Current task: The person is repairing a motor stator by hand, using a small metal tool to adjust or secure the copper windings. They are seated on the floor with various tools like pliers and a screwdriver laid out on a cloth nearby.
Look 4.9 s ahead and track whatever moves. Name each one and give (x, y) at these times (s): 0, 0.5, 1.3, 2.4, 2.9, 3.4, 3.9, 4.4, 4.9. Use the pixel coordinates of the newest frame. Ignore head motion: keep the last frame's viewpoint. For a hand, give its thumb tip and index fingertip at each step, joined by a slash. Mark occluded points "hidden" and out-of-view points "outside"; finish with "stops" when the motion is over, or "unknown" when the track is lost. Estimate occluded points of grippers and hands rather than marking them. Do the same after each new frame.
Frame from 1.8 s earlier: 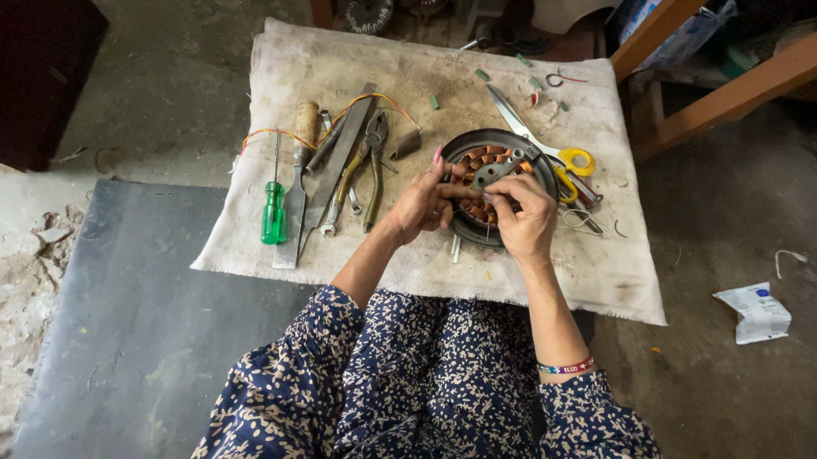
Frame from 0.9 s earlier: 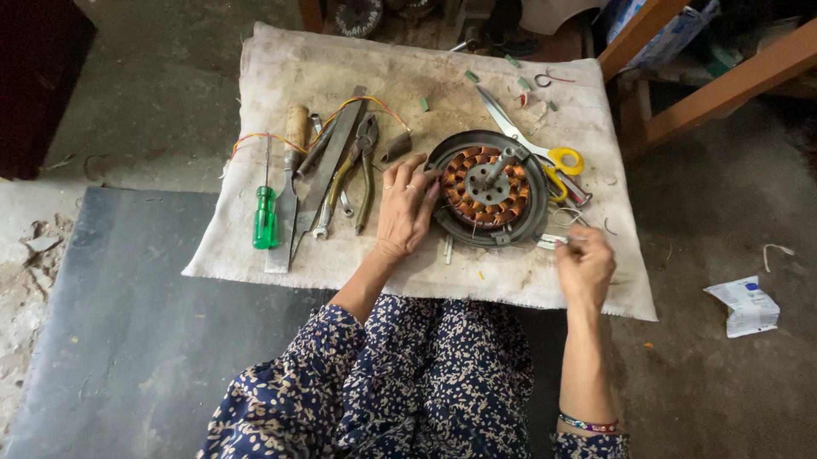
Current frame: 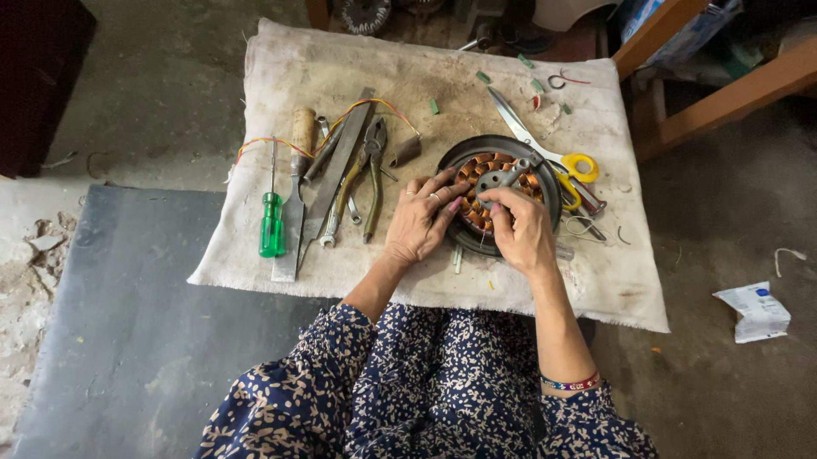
small thin metal tool: (485, 203) (489, 203) (470, 205) (470, 210) (471, 208) stops
right hand: (497, 203)/(485, 193) (497, 206)/(492, 196) (474, 210)/(482, 193) (475, 215)/(484, 187) (478, 210)/(485, 183) (476, 207)/(487, 183) (476, 207)/(483, 194) (476, 213)/(483, 201) (487, 208)/(473, 195)

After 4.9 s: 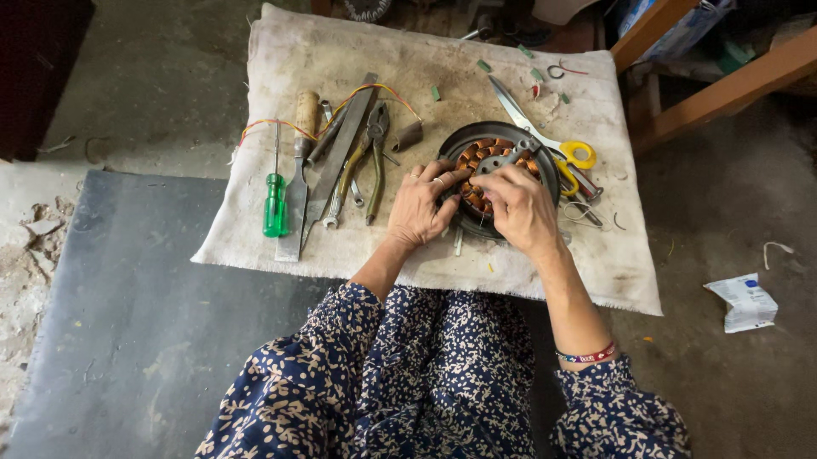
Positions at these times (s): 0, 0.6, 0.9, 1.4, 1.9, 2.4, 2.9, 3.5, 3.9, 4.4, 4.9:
small thin metal tool: (479, 190) (477, 192) (480, 193) (485, 194) (494, 190) (484, 192) (482, 193) (483, 195) (484, 194) (490, 195) (505, 171)
right hand: (490, 192)/(477, 178) (486, 196)/(480, 187) (488, 198)/(485, 187) (495, 200)/(488, 188) (506, 194)/(492, 176) (494, 190)/(486, 184) (493, 194)/(485, 188) (492, 195)/(486, 190) (489, 193)/(495, 192) (496, 186)/(496, 191) (507, 173)/(511, 172)

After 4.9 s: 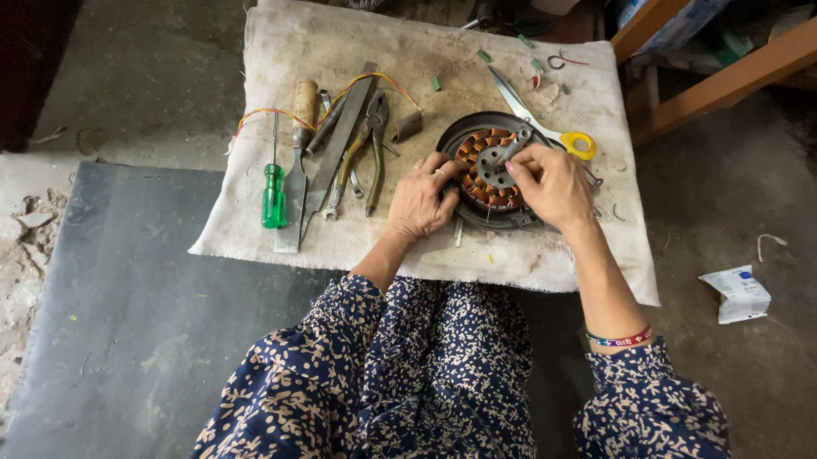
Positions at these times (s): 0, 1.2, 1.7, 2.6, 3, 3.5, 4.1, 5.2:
small thin metal tool: (507, 163) (486, 190) (486, 187) (491, 195) (491, 187) stops
right hand: (509, 166)/(513, 165) (497, 195)/(489, 186) (494, 190)/(489, 183) (495, 198)/(498, 175) (502, 187)/(494, 181) (509, 185)/(493, 178) (494, 189)/(492, 183) (494, 179)/(496, 182)

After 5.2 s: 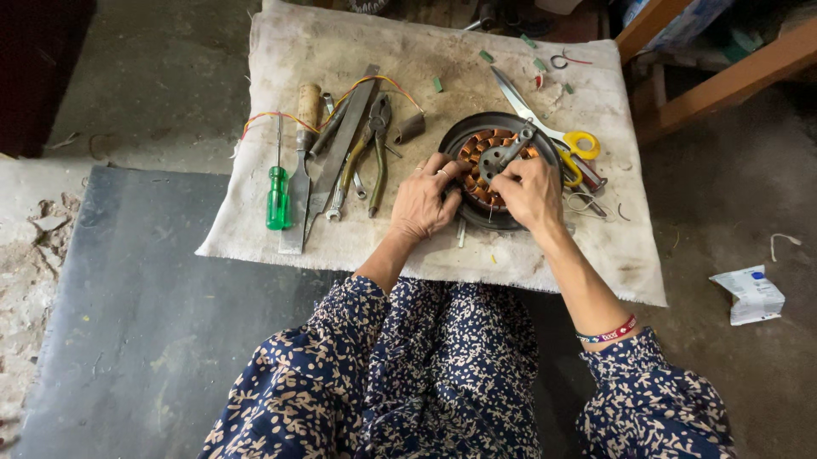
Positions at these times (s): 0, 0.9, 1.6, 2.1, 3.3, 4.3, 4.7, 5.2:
right hand: (497, 181)/(500, 184) (500, 193)/(492, 184) (492, 191)/(496, 185) (492, 184)/(498, 185) (494, 195)/(490, 186) (497, 177)/(503, 183) (513, 193)/(502, 180) (500, 192)/(492, 188)

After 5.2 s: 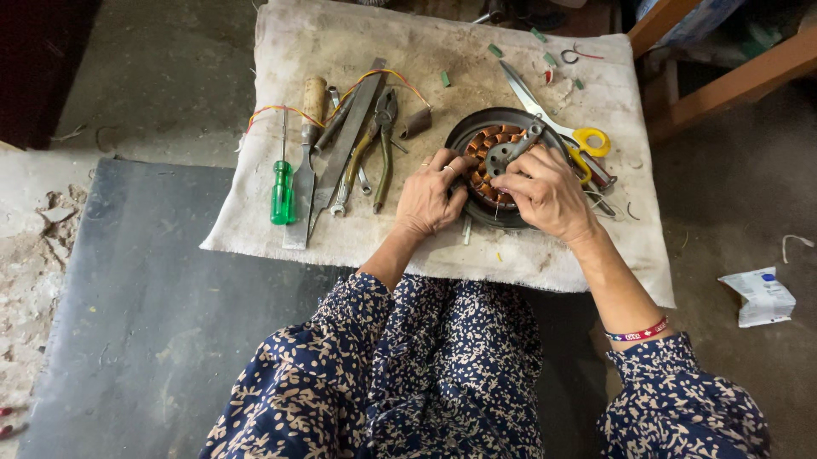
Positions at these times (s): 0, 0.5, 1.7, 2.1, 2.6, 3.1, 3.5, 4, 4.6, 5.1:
small thin metal tool: (494, 189) (493, 190) (495, 183) (520, 158) (494, 185) (496, 178) (514, 166) (497, 189) (495, 191) (502, 183)
right hand: (506, 188)/(498, 184) (503, 189)/(499, 185) (497, 180)/(509, 180) (523, 163)/(524, 153) (497, 187)/(506, 187) (499, 177)/(506, 181) (517, 171)/(519, 166) (506, 190)/(501, 182) (504, 190)/(499, 185) (506, 183)/(514, 183)

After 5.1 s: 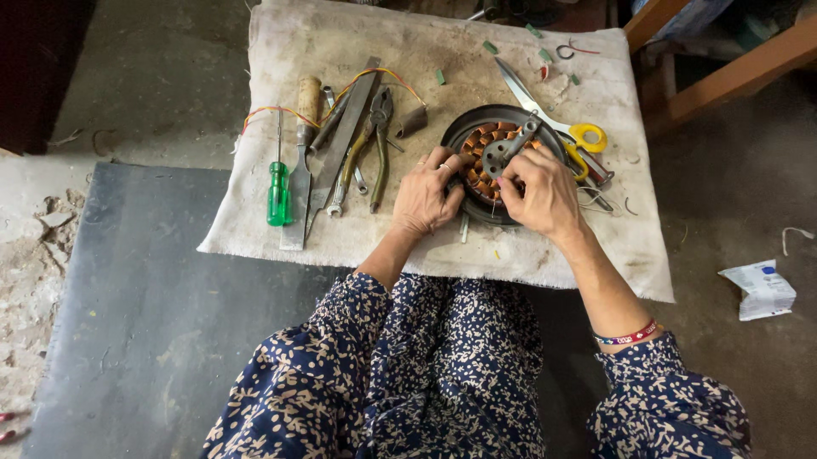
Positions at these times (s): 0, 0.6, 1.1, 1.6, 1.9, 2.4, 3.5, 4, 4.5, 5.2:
right hand: (502, 181)/(511, 180) (510, 170)/(514, 173) (510, 178)/(499, 175) (501, 187)/(495, 181) (498, 187)/(496, 180) (502, 184)/(506, 181) (520, 182)/(516, 171) (505, 192)/(497, 180) (503, 193)/(494, 185) (497, 191)/(501, 184)

